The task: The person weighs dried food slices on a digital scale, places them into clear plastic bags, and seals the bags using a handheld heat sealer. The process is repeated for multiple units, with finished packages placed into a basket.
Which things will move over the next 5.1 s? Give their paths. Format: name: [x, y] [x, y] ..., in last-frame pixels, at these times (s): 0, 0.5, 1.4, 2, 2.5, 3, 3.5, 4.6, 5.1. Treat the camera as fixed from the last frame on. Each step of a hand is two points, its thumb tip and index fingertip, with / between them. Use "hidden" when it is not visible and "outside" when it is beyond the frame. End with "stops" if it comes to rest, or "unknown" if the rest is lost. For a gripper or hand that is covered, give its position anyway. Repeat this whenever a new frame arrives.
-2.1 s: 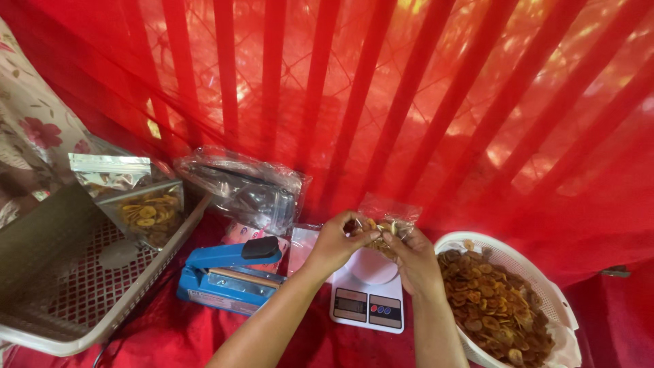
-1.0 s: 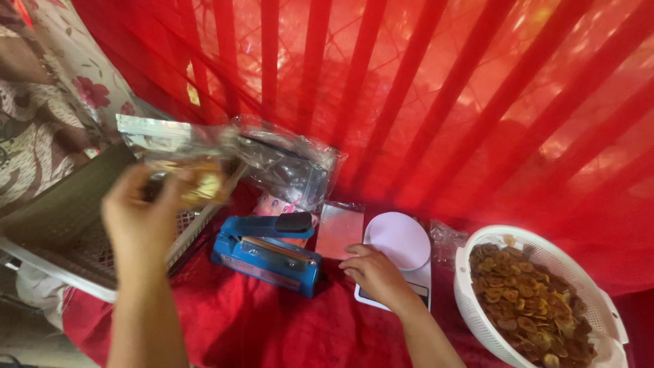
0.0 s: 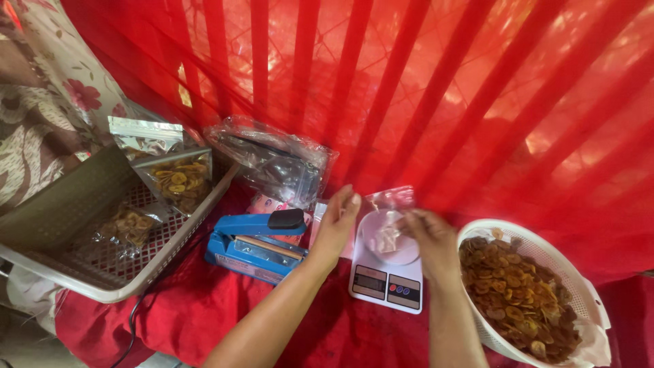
small clear plastic bag: [389, 219] [397, 218] [434, 233] [438, 231] [433, 229] [432, 232] [430, 234] [431, 238] [425, 237]
left hand: [357, 198]/[354, 187] [383, 214]/[381, 214] [429, 232]/[439, 223] [438, 246]/[444, 233] [424, 245]/[435, 230] [423, 237]/[433, 222] [430, 249]/[434, 234] [431, 252]/[435, 236] [422, 244]/[429, 223]
right hand: [411, 217]/[403, 215] [439, 211]/[450, 203] [492, 265]/[491, 273] [468, 233]/[460, 233] [475, 241]/[471, 231] [484, 265]/[481, 261] [467, 236]/[467, 233] [464, 248]/[438, 232] [471, 268]/[469, 265]

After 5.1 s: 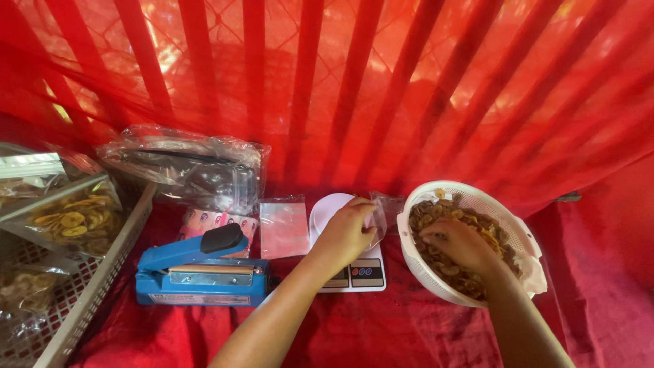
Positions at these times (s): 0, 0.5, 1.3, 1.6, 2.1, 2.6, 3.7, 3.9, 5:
small clear plastic bag: [375, 223] [379, 224] [379, 226] [377, 223] [385, 231] stops
left hand: [374, 230]/[377, 206] [377, 237]/[382, 212] [378, 237]/[382, 210] [373, 236]/[378, 209] [387, 244]/[386, 236] [383, 241]/[385, 215] [387, 240]/[385, 221] [388, 244]/[390, 223] [392, 246]/[393, 227]
right hand: [424, 238]/[422, 235] [422, 246]/[420, 238] [412, 222]/[407, 215] [434, 247]/[431, 242] [400, 230]/[389, 221] [451, 264]/[454, 262] [453, 240]/[446, 235] [458, 229]/[458, 224] [414, 228]/[404, 219]

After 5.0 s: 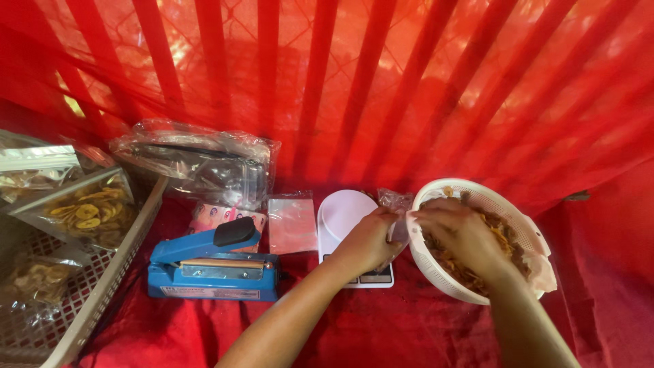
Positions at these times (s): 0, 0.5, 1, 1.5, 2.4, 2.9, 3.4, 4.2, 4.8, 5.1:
left hand: [403, 242]/[404, 225] [400, 241]/[401, 224] [395, 243]/[395, 230] [395, 238]/[394, 212] [398, 236]/[396, 211] [407, 241]/[404, 219] [399, 236]/[395, 216] [398, 234]/[394, 208] [404, 239]/[400, 220] [397, 236]/[394, 210]
right hand: [424, 226]/[415, 216] [447, 223]/[450, 218] [428, 212]/[427, 205] [437, 237]/[439, 226] [445, 241]/[444, 231] [430, 212]/[426, 207] [452, 249]/[452, 243] [450, 233]/[447, 227] [418, 219]/[412, 209] [457, 250]/[456, 245]

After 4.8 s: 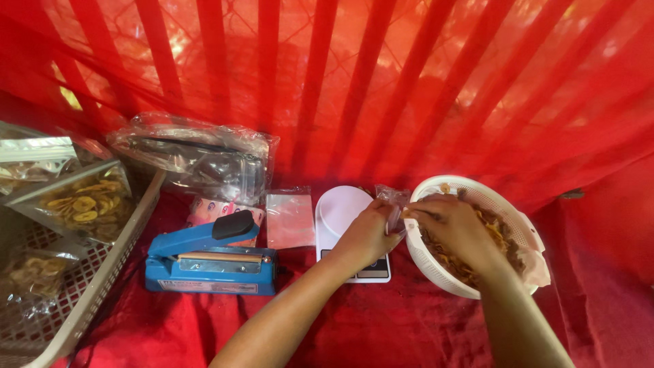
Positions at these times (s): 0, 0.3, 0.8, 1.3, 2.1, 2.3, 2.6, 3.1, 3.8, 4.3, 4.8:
left hand: [402, 234]/[397, 216] [394, 232]/[392, 206] [403, 240]/[400, 216] [405, 236]/[401, 219] [399, 235]/[400, 215] [397, 233]/[395, 207] stops
right hand: [415, 215]/[409, 205] [454, 246]/[452, 241] [463, 238]/[462, 232] [412, 213]/[410, 204] [417, 223]/[417, 214] [425, 219]/[420, 210] [445, 262]/[442, 255] [460, 249]/[453, 236] [450, 225]/[444, 222] [441, 227]/[434, 220] [446, 217]/[444, 211]

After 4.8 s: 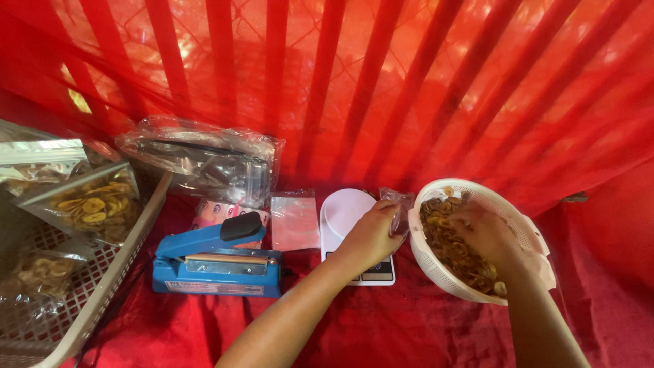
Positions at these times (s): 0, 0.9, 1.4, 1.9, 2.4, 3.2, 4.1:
right hand: [451, 218]/[449, 213] [465, 247]/[462, 247] [454, 225]/[456, 221] [418, 215]/[409, 210] [478, 204]/[478, 202] [481, 229]/[481, 228] [466, 222]/[467, 219]

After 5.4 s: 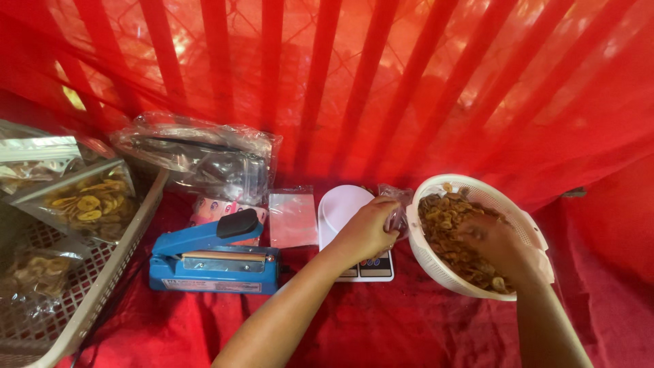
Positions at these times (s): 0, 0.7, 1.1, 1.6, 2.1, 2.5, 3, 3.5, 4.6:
left hand: [394, 234]/[397, 210] [394, 230]/[396, 201] [396, 235]/[398, 213] [391, 228]/[393, 202] [391, 230]/[394, 203] [394, 234]/[391, 225] [395, 233]/[395, 204] [399, 235]/[401, 220] [400, 237]/[402, 224]
right hand: [463, 239]/[461, 235] [444, 249]/[442, 243] [443, 220]/[435, 213] [461, 212]/[455, 206] [458, 210]/[459, 203] [418, 215]/[407, 205] [479, 228]/[480, 225] [426, 226]/[413, 215] [413, 222]/[405, 216]

